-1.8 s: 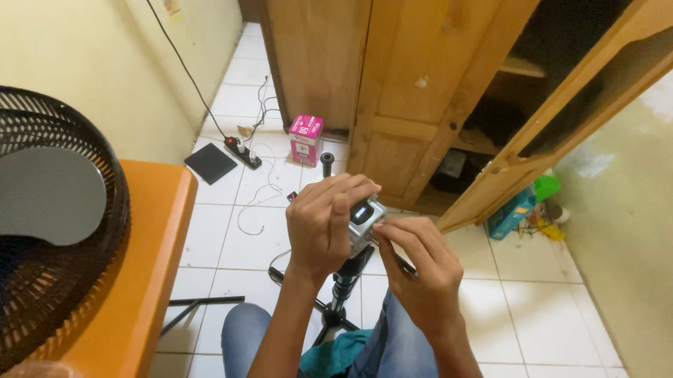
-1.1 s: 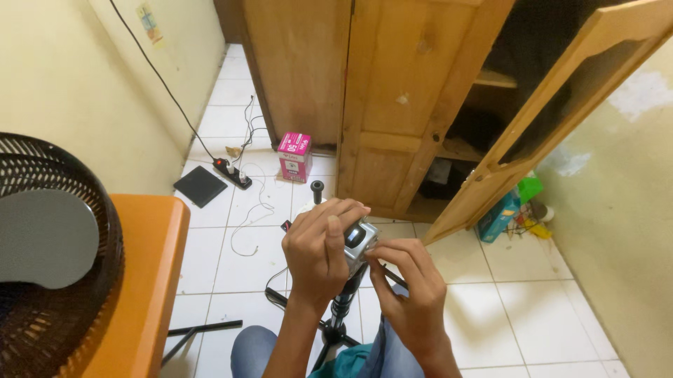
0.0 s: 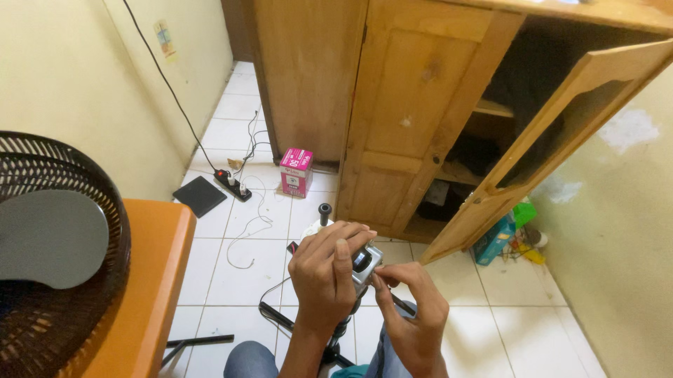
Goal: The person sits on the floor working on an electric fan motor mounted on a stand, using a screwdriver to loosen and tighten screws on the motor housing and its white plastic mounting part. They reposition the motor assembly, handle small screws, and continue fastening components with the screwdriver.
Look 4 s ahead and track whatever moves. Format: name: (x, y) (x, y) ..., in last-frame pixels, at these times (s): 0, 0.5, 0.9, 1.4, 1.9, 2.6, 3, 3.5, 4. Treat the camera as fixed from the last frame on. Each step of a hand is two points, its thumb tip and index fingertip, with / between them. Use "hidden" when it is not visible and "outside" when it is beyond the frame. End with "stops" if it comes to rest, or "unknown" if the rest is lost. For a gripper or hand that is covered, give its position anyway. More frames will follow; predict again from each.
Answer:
left hand: (339, 239)/(369, 233) (336, 242)/(366, 236) (330, 249)/(363, 241) stops
right hand: (376, 279)/(383, 270) (372, 281)/(382, 272) (366, 285)/(376, 277) (366, 288)/(374, 279) (367, 292)/(378, 278) (368, 284)/(379, 275) stops

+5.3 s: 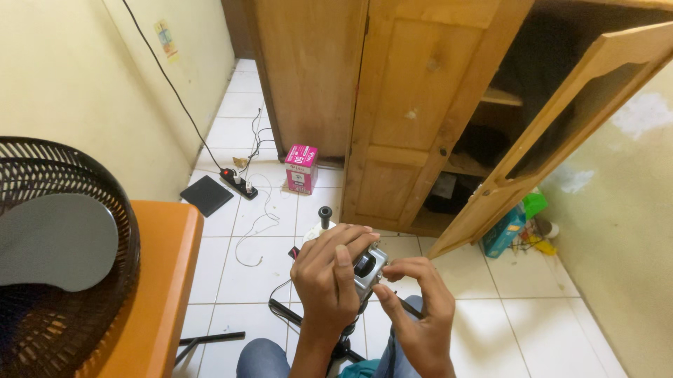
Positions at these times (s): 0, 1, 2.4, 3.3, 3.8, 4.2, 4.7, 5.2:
silver fan motor on stand: (364, 266) (362, 266) (360, 266) (360, 265) (359, 265) (364, 262) (362, 242) (362, 242)
small metal screw: (380, 277) (376, 278) (376, 278) (374, 276) (373, 273) (379, 278) (371, 289) (302, 311)
left hand: (339, 245)/(372, 236) (338, 246)/(370, 236) (335, 247)/(370, 237) (336, 245)/(368, 235) (333, 243)/(365, 235) (353, 242)/(367, 235) (365, 296)/(359, 285) (298, 315)/(289, 309)
right hand: (376, 286)/(391, 274) (376, 284)/(387, 272) (375, 284)/(386, 273) (373, 284)/(382, 272) (372, 277)/(382, 267) (379, 285)/(393, 272) (368, 292)/(390, 288) (305, 313)/(317, 304)

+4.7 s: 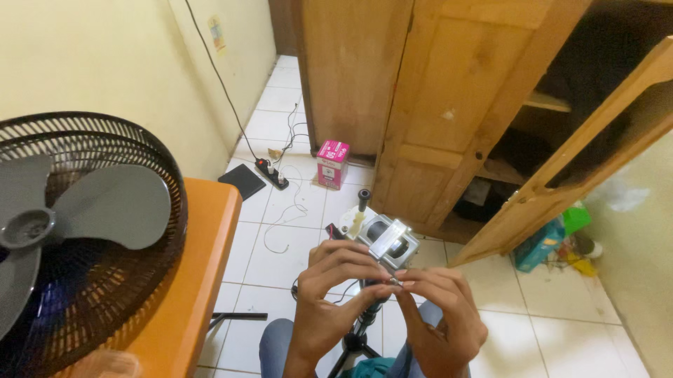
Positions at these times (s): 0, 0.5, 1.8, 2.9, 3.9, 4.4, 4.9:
small metal screw: (394, 281) (326, 294) hidden hidden hidden hidden hidden
left hand: (388, 288)/(382, 276) (322, 298)/(314, 292) (166, 369)/(154, 366) (343, 287)/(343, 275) (364, 268)/(370, 242) (365, 268)/(374, 239) (338, 293)/(344, 267)
right hand: (391, 285)/(413, 281) (328, 297)/(341, 289) (244, 327)/(234, 319) (398, 284)/(409, 279) (378, 285)/(384, 280) (384, 280)/(391, 280) (363, 294)/(372, 287)

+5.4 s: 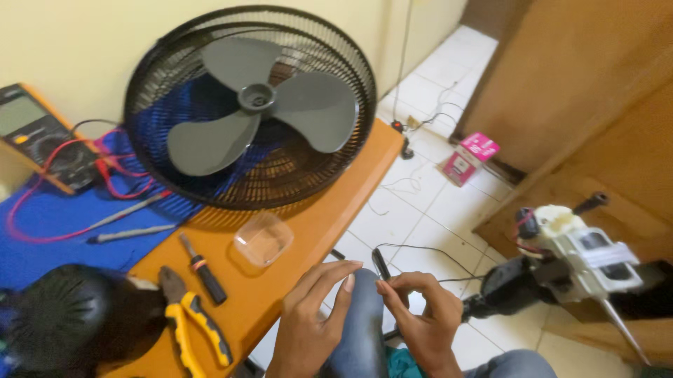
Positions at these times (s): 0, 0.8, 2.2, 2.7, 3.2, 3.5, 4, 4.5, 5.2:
silver fan motor on stand: (589, 262) (589, 262) (589, 262) (571, 255) (557, 254) (556, 257) (548, 258) (543, 263) (540, 262)
black-handled screwdriver: (204, 273) (218, 257) (375, 300) (515, 363) (519, 363) (524, 365) (524, 364) (533, 376) (557, 374)
left hand: (348, 280)/(354, 265) (235, 270)/(227, 256) (355, 275)/(358, 263) (484, 285)/(506, 254) (501, 298)/(531, 257) (504, 301)/(534, 260) (502, 304)/(536, 261) (505, 309)/(539, 270) (509, 305)/(546, 264)
right hand: (379, 284)/(394, 284) (263, 308)/(246, 284) (382, 330)/(385, 296) (503, 373)/(521, 349) (510, 375)/(522, 351) outside/(525, 353) (542, 376)/(504, 348) outside/(524, 355) outside/(566, 358)

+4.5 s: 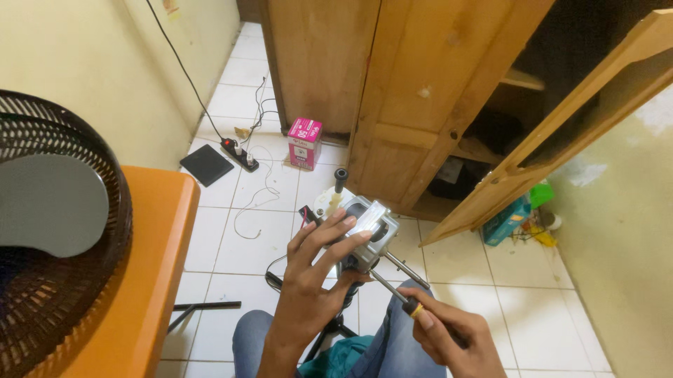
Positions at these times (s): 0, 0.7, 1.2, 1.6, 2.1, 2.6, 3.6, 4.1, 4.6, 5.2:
black-handled screwdriver: (414, 309) (418, 305) (413, 303) (406, 301) (415, 313) (416, 316) (324, 285) (325, 284) (325, 284) (322, 277)
left hand: (366, 276)/(366, 234) (367, 271)/(368, 226) (350, 280)/(344, 257) (360, 276)/(378, 266) (360, 268)/(370, 257) (362, 271)/(376, 259) (342, 263)/(347, 256) (352, 258)/(352, 260) (358, 254)/(351, 251) (359, 252)/(353, 253)
right hand: (421, 313)/(406, 292) (413, 316)/(420, 286) (407, 315)/(421, 287) (405, 309)/(409, 302) (411, 321)/(420, 314) (412, 324)/(427, 306) (362, 263)/(373, 255) (367, 265)/(379, 257) (368, 261)/(377, 252) (369, 261)/(375, 250)

